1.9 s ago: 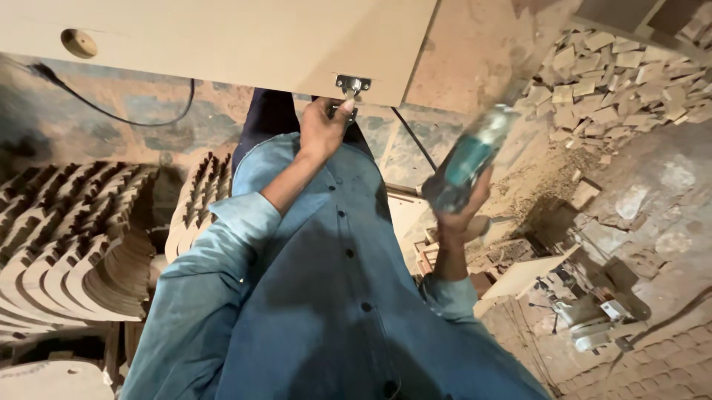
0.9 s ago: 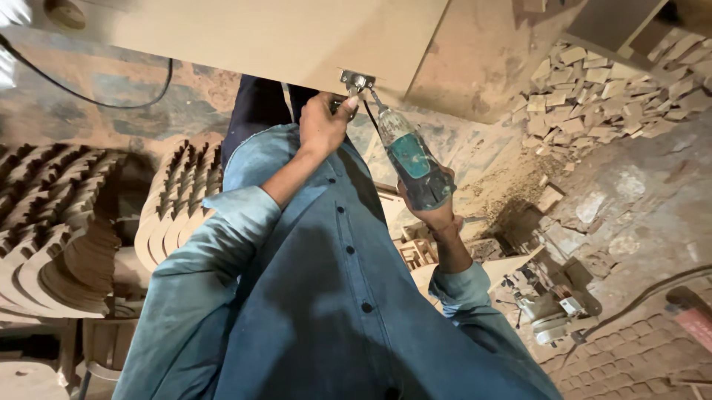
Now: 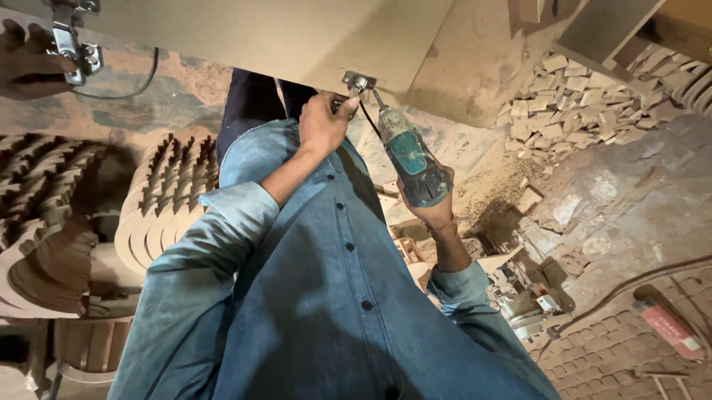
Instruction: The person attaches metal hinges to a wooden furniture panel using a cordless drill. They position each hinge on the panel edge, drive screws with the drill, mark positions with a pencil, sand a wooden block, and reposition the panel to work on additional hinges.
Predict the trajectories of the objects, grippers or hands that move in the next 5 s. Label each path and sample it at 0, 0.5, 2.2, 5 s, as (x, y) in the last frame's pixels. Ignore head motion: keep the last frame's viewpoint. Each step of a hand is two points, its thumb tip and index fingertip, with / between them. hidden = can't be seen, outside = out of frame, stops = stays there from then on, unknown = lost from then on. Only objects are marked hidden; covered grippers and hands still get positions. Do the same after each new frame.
teal power drill: (408, 156) (406, 156) (389, 140) (486, 197)
right hand: (400, 183)/(420, 161) (400, 181)/(407, 159) (389, 166)/(403, 137) (471, 215)/(479, 207)

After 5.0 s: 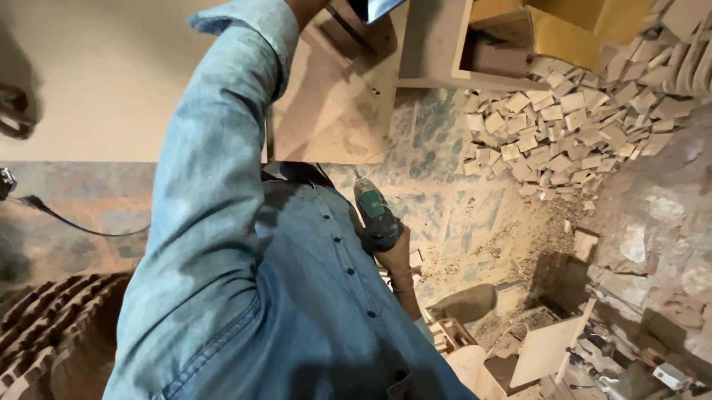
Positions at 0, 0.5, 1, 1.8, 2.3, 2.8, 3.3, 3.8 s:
teal power drill: (375, 210) (368, 201) (290, 206) (248, 205) (250, 190) (240, 184) (223, 181) (168, 168)
right hand: (364, 233)/(373, 224) (361, 220)/(366, 204) (286, 225)/(286, 205) (239, 227)/(240, 220) (248, 218)/(245, 210) (237, 211)/(239, 202) (222, 209)/(224, 184) (152, 189)/(152, 171)

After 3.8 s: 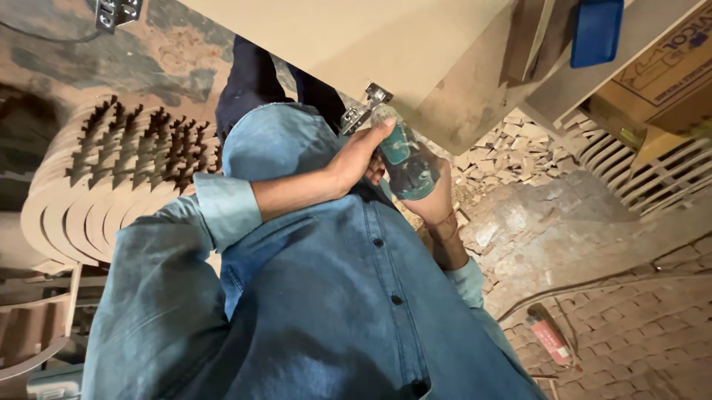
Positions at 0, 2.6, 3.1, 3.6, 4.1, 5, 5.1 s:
teal power drill: (400, 152) (454, 192) (404, 167) (314, 152) (274, 103) (264, 65) (262, 63)
right hand: (388, 169)/(390, 150) (438, 209)/(443, 204) (379, 182)/(387, 172) (294, 175)/(297, 165) (256, 139)/(257, 127) (252, 112)/(261, 101) (249, 110)/(258, 101)

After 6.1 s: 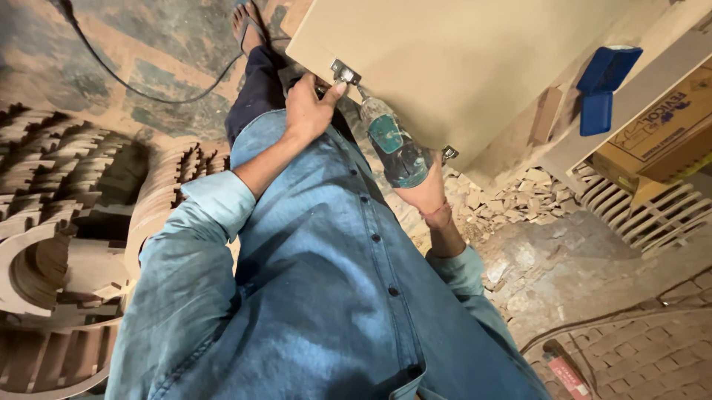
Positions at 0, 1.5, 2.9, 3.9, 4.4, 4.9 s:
teal power drill: (390, 140) (391, 136) (394, 135) (396, 135) (390, 130) (391, 122)
right hand: (386, 171)/(398, 152) (392, 173)/(412, 128) (395, 172)/(412, 128) (399, 172)/(416, 123) (389, 163)/(406, 119) (386, 151)/(397, 116)

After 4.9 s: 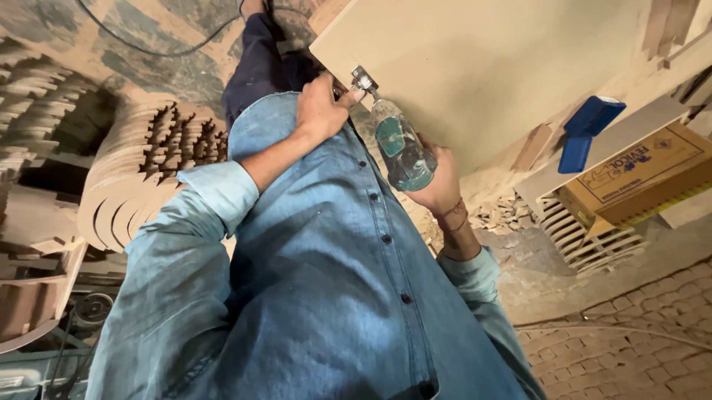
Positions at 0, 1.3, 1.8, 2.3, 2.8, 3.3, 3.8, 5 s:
teal power drill: (399, 143) (407, 231) (411, 236) (412, 231) (409, 231) (411, 213) (392, 185) (372, 162)
right hand: (390, 172)/(406, 138) (394, 246)/(402, 234) (393, 254)/(399, 244) (403, 235)/(409, 226) (408, 224)/(413, 216) (399, 221)/(405, 213) (375, 202)/(383, 189) (358, 183)/(372, 172)

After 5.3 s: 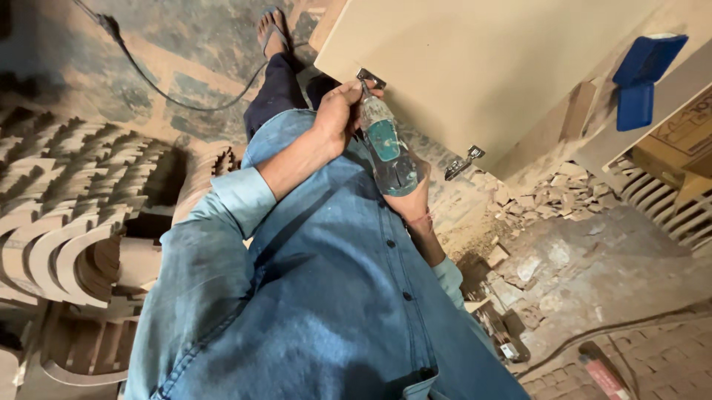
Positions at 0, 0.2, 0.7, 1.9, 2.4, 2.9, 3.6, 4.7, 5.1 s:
teal power drill: (386, 143) (389, 141) (387, 135) (396, 152) (511, 205) hidden hidden hidden hidden
left hand: (359, 86)/(374, 85) (359, 87)/(373, 86) (373, 101)/(388, 122) (372, 118)/(394, 131) (427, 189)/(422, 194) (448, 243)/(443, 240) (426, 274)/(426, 265) (393, 257)/(390, 259) (393, 250)/(390, 253)
right hand: (375, 167)/(385, 152) (376, 169)/(386, 154) (376, 155)/(388, 134) (393, 183)/(410, 150) (491, 224)/(514, 211) (500, 198)/(513, 197) (382, 240)/(375, 242) (364, 237)/(358, 244) (342, 272)/(340, 268)

